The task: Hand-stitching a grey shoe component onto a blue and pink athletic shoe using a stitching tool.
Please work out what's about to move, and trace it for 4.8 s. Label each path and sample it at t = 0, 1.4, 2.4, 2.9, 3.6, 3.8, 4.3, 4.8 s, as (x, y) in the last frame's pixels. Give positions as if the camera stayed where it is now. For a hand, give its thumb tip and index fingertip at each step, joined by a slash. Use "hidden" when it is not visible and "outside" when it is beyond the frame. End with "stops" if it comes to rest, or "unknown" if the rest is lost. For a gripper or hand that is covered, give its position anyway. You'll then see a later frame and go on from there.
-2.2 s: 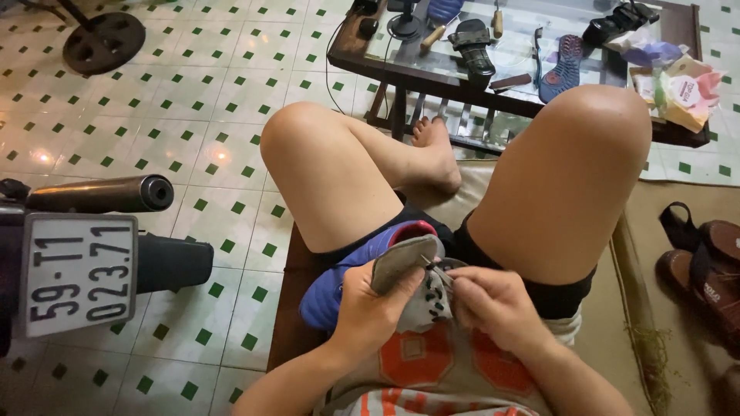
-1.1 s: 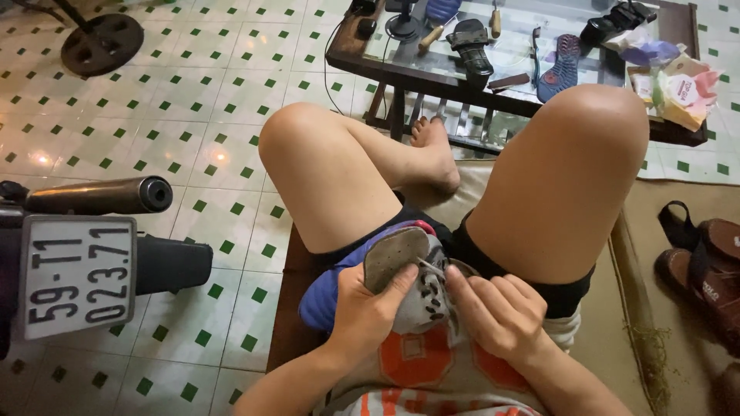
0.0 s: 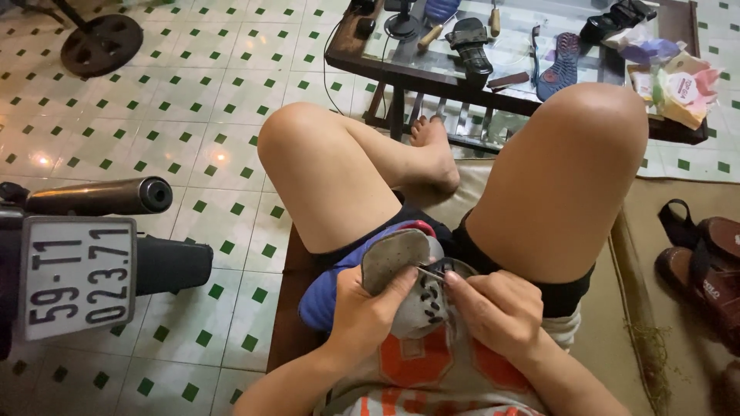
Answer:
left hand: (414, 268)/(420, 272) (420, 274)/(432, 263) (419, 275)/(428, 268) (419, 274)/(431, 263) (409, 264)/(424, 263) (408, 265)/(417, 265) (411, 262)/(423, 255) (415, 271)/(429, 259)
right hand: (453, 285)/(451, 276) (461, 286)/(441, 288) (457, 287)/(455, 273) (456, 291)/(445, 273) (458, 289)/(454, 286) (462, 278)/(458, 275) (459, 284)/(455, 282) (460, 289)/(444, 278)

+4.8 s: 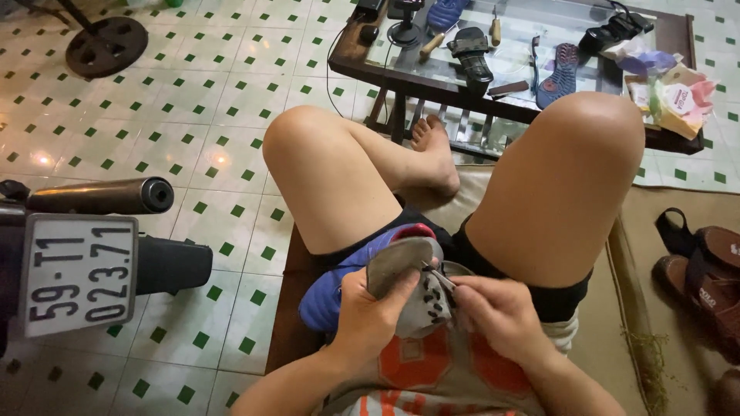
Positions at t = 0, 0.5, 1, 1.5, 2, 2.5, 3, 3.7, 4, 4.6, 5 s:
grey perforated shoe component: (413, 282) (411, 280) (411, 279) (410, 280) (409, 281) (413, 283) (415, 283) (413, 281) (412, 282) (406, 276) (402, 266)
small metal stitching tool: (443, 280) (438, 273) (437, 273) (440, 276) (440, 275) (443, 279) (444, 279) (442, 277) (438, 274) (438, 273) (457, 241)
left hand: (418, 272)/(431, 260) (420, 272)/(432, 262) (417, 271)/(430, 260) (416, 272)/(431, 262) (419, 272)/(432, 262) (422, 274)/(434, 262) (421, 274)/(435, 263) (421, 274)/(436, 265) (420, 274)/(434, 265) (412, 269)/(428, 262) (403, 255)/(406, 253)
right hand: (460, 291)/(445, 281) (459, 287)/(451, 277) (460, 282)/(455, 276) (456, 287)/(454, 274) (458, 289)/(445, 282) (461, 284)/(447, 296) (461, 286)/(449, 302) (458, 286)/(440, 285) (457, 287)/(450, 281) (460, 283)/(461, 276) (477, 259)/(476, 243)

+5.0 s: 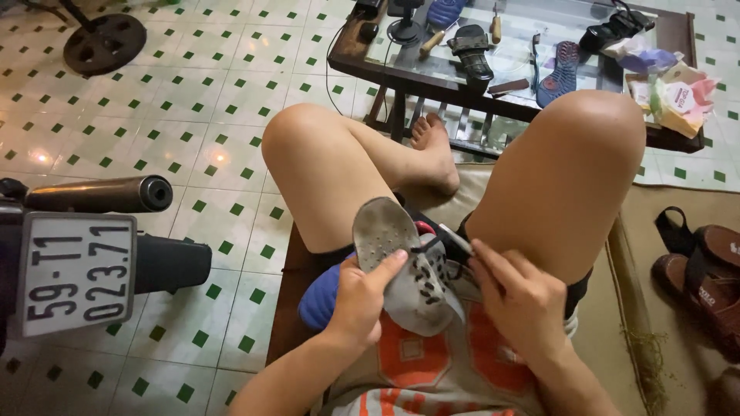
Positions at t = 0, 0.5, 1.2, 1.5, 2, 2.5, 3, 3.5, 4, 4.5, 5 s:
grey perforated shoe component: (402, 266) (383, 272) (380, 278) (381, 279) (381, 277) (390, 284) (391, 278) (396, 280) (394, 278) (396, 278) (402, 281)
small metal stitching tool: (458, 240) (443, 275) (412, 266) (409, 264) (410, 260) (418, 260) (416, 263) (423, 266) (418, 268) (422, 268) (435, 276)
left hand: (403, 254)/(406, 252) (381, 257)/(394, 243) (382, 263)/(397, 249) (381, 262)/(397, 248) (381, 262)/(398, 245) (390, 265)/(404, 249) (394, 266)/(389, 298) (398, 269)/(399, 289) (397, 270)/(392, 299) (399, 271)/(406, 285) (406, 276)/(406, 295)
right hand: (478, 258)/(478, 243) (468, 294)/(458, 273) (433, 286)/(430, 262) (432, 282)/(427, 260) (431, 279)/(429, 261) (439, 279)/(428, 261) (444, 281)/(435, 266) (446, 281)/(434, 264) (440, 277)/(437, 268) (446, 279)/(437, 265) (453, 285)/(433, 277)

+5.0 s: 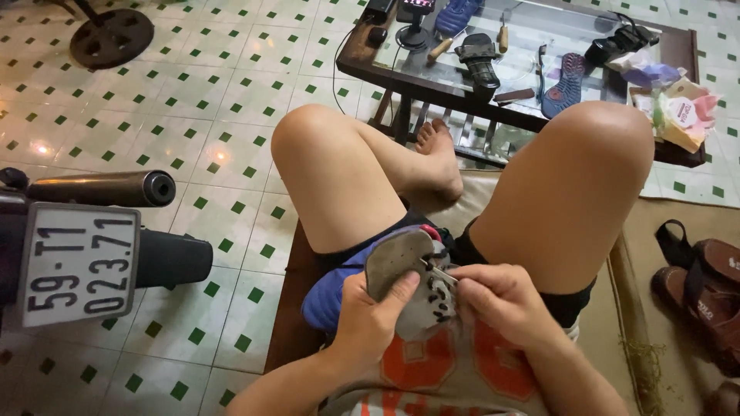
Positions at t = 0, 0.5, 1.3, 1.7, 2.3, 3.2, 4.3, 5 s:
left hand: (415, 275)/(415, 293) (415, 275)/(402, 303) (409, 267)/(420, 274) (410, 267)/(424, 271) (414, 269)/(431, 256) (413, 269)/(428, 263) (415, 269)/(432, 258) (416, 272)/(432, 268)
right hand: (461, 285)/(441, 277) (459, 285)/(441, 281) (455, 277)/(451, 273) stops

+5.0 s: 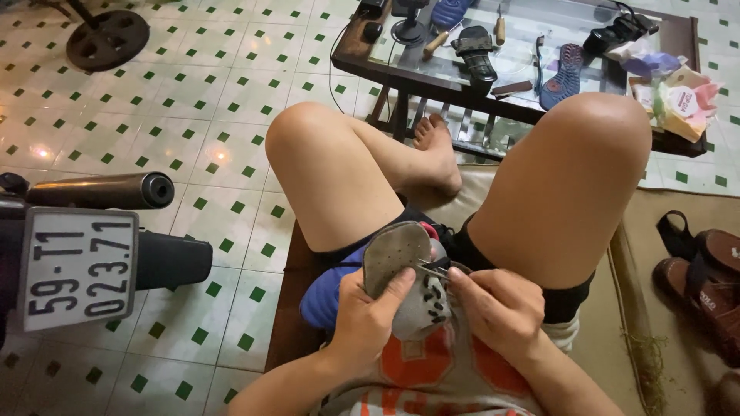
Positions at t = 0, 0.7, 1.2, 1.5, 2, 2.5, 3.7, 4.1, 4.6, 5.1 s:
left hand: (412, 271)/(428, 267) (415, 275)/(418, 285) (415, 273)/(429, 262) (418, 280)/(427, 273) (410, 270)/(418, 276) (413, 273)/(423, 265) (416, 277)/(416, 280) (412, 268)/(429, 255) (414, 272)/(423, 265) (416, 274)/(421, 272)
right hand: (460, 280)/(453, 271) (458, 282)/(453, 271) (462, 280)/(457, 274) (466, 289)/(444, 296) (460, 281)/(455, 276) (462, 284)/(443, 284) (466, 292)/(448, 285) (457, 288)/(458, 274) (463, 292)/(446, 284) (465, 287)/(457, 279)

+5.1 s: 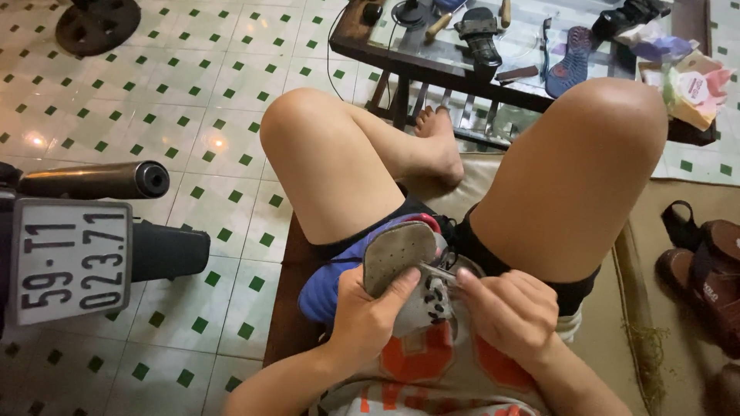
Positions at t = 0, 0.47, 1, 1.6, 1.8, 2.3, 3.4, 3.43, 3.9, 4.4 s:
left hand: (418, 272)/(424, 269) (418, 267)/(438, 260) (416, 265)/(429, 267) (416, 271)/(412, 293) (425, 274)/(440, 266) (427, 274)/(444, 265) (414, 269)/(430, 262) stops

